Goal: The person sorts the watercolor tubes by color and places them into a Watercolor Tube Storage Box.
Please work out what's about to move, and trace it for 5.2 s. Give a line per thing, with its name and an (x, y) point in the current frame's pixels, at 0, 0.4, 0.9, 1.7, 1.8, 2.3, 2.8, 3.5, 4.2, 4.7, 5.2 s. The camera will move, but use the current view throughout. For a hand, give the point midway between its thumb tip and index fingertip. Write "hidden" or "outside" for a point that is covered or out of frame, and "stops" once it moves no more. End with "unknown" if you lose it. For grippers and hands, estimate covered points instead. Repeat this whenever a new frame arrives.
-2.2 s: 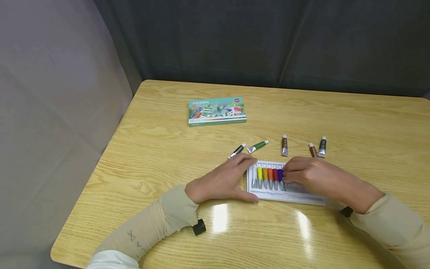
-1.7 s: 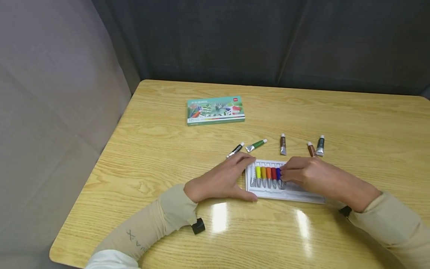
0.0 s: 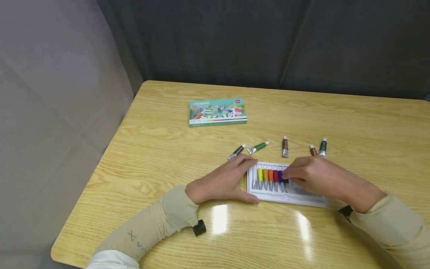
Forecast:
right hand: (290, 178) (290, 180) (290, 178) (294, 163) (298, 160) (312, 148) (321, 142) (330, 145) (326, 150) (325, 153) (328, 153)

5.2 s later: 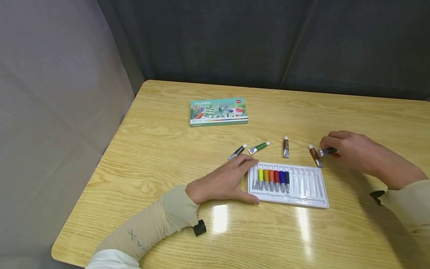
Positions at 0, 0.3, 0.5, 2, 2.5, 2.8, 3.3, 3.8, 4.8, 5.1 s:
dark green paint tube: (329, 152) (323, 154) (321, 156) (295, 180) stops
right hand: (329, 154) (326, 156) (319, 156) (295, 180) (298, 184) (299, 184) (298, 182) (297, 181) stops

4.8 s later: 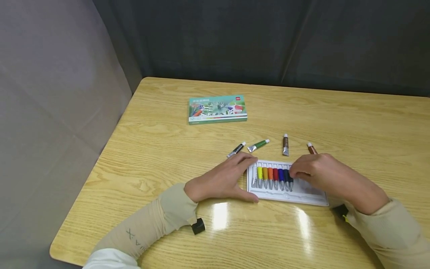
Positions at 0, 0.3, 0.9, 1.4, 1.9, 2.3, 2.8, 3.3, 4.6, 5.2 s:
right hand: (297, 177) (296, 176) (298, 177) (295, 167) (284, 154) (271, 149) (263, 149) (262, 148) (261, 147) (268, 152)

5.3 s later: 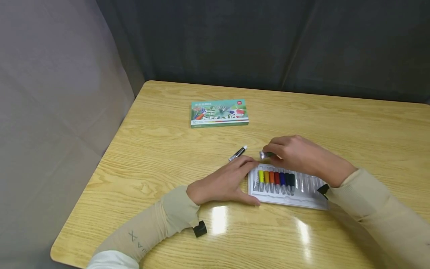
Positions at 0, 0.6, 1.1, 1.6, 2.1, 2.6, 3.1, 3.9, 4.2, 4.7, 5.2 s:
green paint tube: (267, 155) (281, 162) (296, 168) (305, 171) (315, 167) (315, 170) (306, 178) (300, 187) (300, 187) (299, 187) (306, 174)
right hand: (272, 157) (284, 165) (296, 169) (303, 173) (314, 168) (315, 171) (309, 179) (303, 185) (303, 186) (303, 185) (309, 176)

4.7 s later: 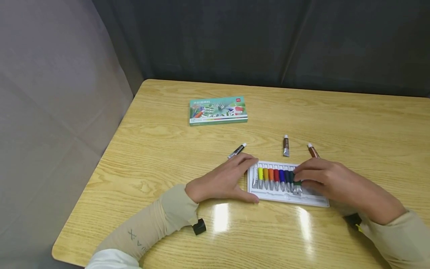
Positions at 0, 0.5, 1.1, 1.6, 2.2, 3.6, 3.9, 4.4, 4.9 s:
green paint tube: (298, 184) (305, 172) (303, 173) (300, 182) stops
right hand: (302, 182) (308, 173) (304, 173) (304, 183) (299, 184) (306, 180) (310, 176) (319, 166) (323, 157)

